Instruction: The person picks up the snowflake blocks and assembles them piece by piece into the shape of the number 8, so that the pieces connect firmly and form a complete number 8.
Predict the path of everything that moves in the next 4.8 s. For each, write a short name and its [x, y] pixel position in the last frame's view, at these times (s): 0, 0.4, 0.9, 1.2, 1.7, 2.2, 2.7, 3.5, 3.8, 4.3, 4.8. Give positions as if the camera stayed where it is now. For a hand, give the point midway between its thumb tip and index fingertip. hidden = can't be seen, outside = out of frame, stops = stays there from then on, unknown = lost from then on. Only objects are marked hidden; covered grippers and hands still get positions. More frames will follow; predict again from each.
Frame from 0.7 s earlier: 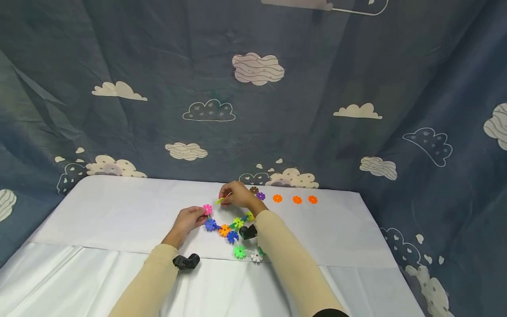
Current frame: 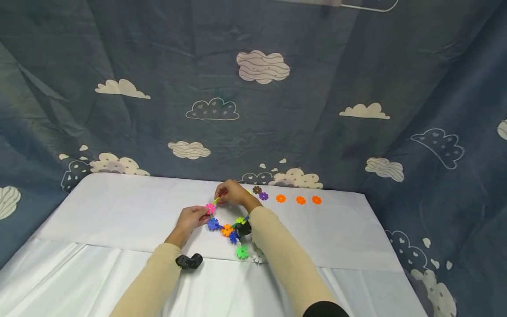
orange snowflake block: [280, 198] [280, 198] [280, 198] [280, 198] [280, 198] [280, 198] [280, 196] [234, 196] [221, 198] [215, 200] [215, 200]
right hand: [225, 200] [224, 202] [222, 202] [222, 202] [237, 197] [288, 196] [286, 196] [240, 193] [229, 195] [224, 196] [223, 195]

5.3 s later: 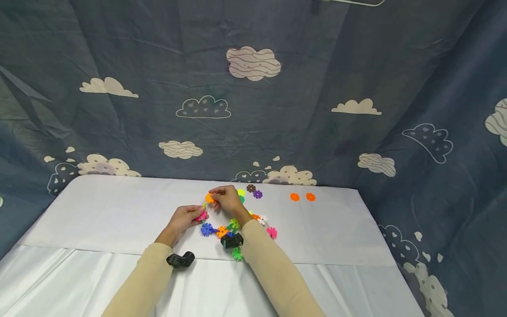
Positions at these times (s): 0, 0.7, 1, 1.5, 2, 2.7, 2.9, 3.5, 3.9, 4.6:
orange snowflake block: [295, 197] [295, 197] [295, 197] [295, 197] [295, 195] [275, 195] [259, 195] [226, 199] [215, 201] [213, 203]
right hand: [218, 194] [215, 198] [215, 198] [253, 191] [301, 195] [282, 195] [267, 194] [235, 200] [225, 201] [221, 203]

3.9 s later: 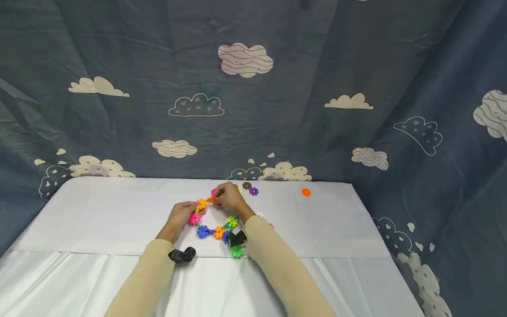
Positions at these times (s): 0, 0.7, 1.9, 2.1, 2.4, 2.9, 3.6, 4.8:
orange snowflake block: [211, 200] [208, 202] [206, 201] [204, 201] [204, 201] [203, 202] [203, 204] [199, 204]
green snowflake block: [236, 197] [236, 197] [236, 198] [236, 198] [237, 199] [238, 199] [215, 200] [207, 201]
right hand: [221, 200] [217, 201] [245, 197] [245, 198] [246, 199] [247, 198] [224, 196] [224, 190]

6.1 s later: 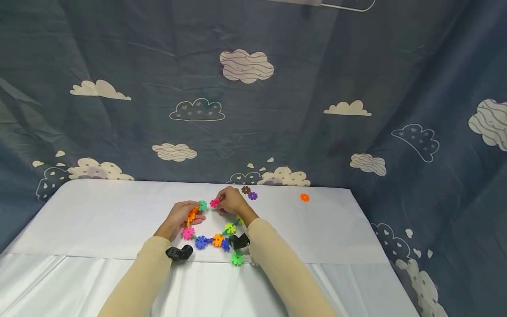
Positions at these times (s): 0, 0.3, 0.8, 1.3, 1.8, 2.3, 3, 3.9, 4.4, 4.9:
pink snowflake block: [215, 203] [213, 205] [210, 206] [208, 207] stops
purple snowflake block: [253, 195] [253, 195] [253, 195] [253, 195] [253, 195] [253, 195] [250, 202] [218, 208] [215, 209] [213, 211]
right hand: [224, 206] [223, 206] [218, 208] [217, 207] [219, 207] [259, 192] [259, 199] [227, 205] [224, 206] [223, 206]

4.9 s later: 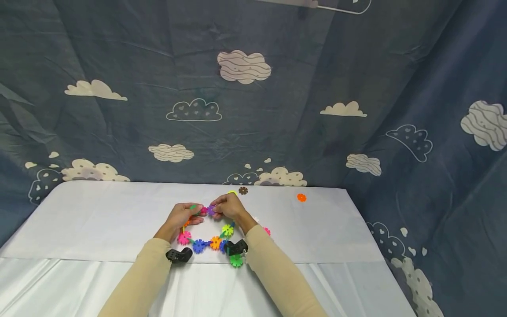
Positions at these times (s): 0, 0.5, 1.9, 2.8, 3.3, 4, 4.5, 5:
yellow snowflake block: [232, 194] [232, 194] [233, 195] [225, 208] [221, 210] [218, 211] stops
right hand: [220, 207] [219, 207] [240, 196] [235, 206] [232, 211] [229, 212] stops

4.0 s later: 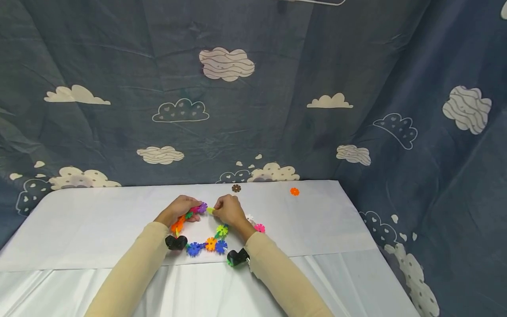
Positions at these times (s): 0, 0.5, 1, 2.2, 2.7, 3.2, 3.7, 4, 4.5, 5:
orange snowflake block: [295, 191] [295, 191] [295, 191] [295, 192] [294, 194] [283, 199] [241, 205] [222, 210] [214, 213] [212, 211]
right hand: [222, 211] [220, 209] [218, 211] [303, 191] [302, 194] [290, 196] [249, 202] [230, 205] [222, 208] [220, 208]

